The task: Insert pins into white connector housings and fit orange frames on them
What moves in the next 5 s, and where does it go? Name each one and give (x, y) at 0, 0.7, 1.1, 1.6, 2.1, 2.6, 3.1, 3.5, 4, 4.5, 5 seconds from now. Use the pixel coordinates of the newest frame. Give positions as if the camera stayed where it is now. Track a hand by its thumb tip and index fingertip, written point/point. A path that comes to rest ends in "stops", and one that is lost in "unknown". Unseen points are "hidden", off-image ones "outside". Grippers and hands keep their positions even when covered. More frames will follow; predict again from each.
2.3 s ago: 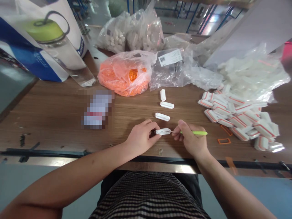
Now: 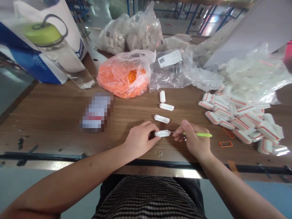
green-handled pick tool: (198, 134) (194, 134) (197, 135) (196, 137) (198, 135) (195, 137) (195, 140) (199, 137) (195, 136) (196, 136) (199, 135)
right hand: (182, 120)/(175, 135) (178, 121)/(173, 135) (182, 121)/(174, 135) (181, 122)/(173, 135) (183, 121)/(176, 136) (179, 124)/(174, 138) (180, 126)/(174, 139) (183, 123)/(175, 137) (180, 122)/(174, 136) (182, 121)/(176, 136) (184, 121)/(177, 136)

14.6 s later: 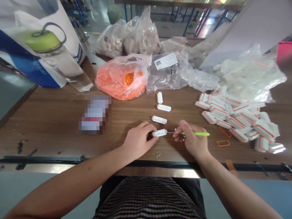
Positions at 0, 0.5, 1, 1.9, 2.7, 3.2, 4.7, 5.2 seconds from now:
green-handled pick tool: (195, 134) (191, 138) (193, 136) (195, 130) (195, 136) (194, 139) (194, 136) (199, 131)
right hand: (180, 120)/(176, 134) (175, 125)/(173, 138) (177, 123)/(173, 137) (180, 118)/(177, 132) (181, 121)/(175, 135) (179, 125)/(173, 138) (179, 122)/(172, 136) (183, 119)/(179, 133)

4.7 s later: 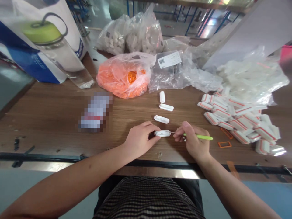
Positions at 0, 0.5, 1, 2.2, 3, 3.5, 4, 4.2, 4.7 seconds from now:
white connector housing: (163, 133) (163, 133) (163, 133) (161, 132) (178, 126) (177, 130) stops
green-handled pick tool: (198, 136) (204, 132) (197, 133) (202, 124) stops
orange rectangular frame: (225, 144) (225, 144) (225, 144) hidden (226, 143) (233, 138) (192, 125) (186, 128) (186, 130)
left hand: (159, 136)/(162, 133) (159, 137)/(161, 133) (158, 137)/(160, 133) (160, 137)/(161, 128) (181, 131)/(182, 127) (180, 134)/(181, 131) (180, 134)/(180, 127) stops
right hand: (182, 122)/(175, 136) (186, 119)/(182, 133) (181, 120)/(178, 135) (202, 123)/(190, 119) (228, 140)/(228, 144) (226, 132)/(228, 135) (192, 135)/(186, 134) (187, 140)/(181, 140) (186, 143)/(179, 143)

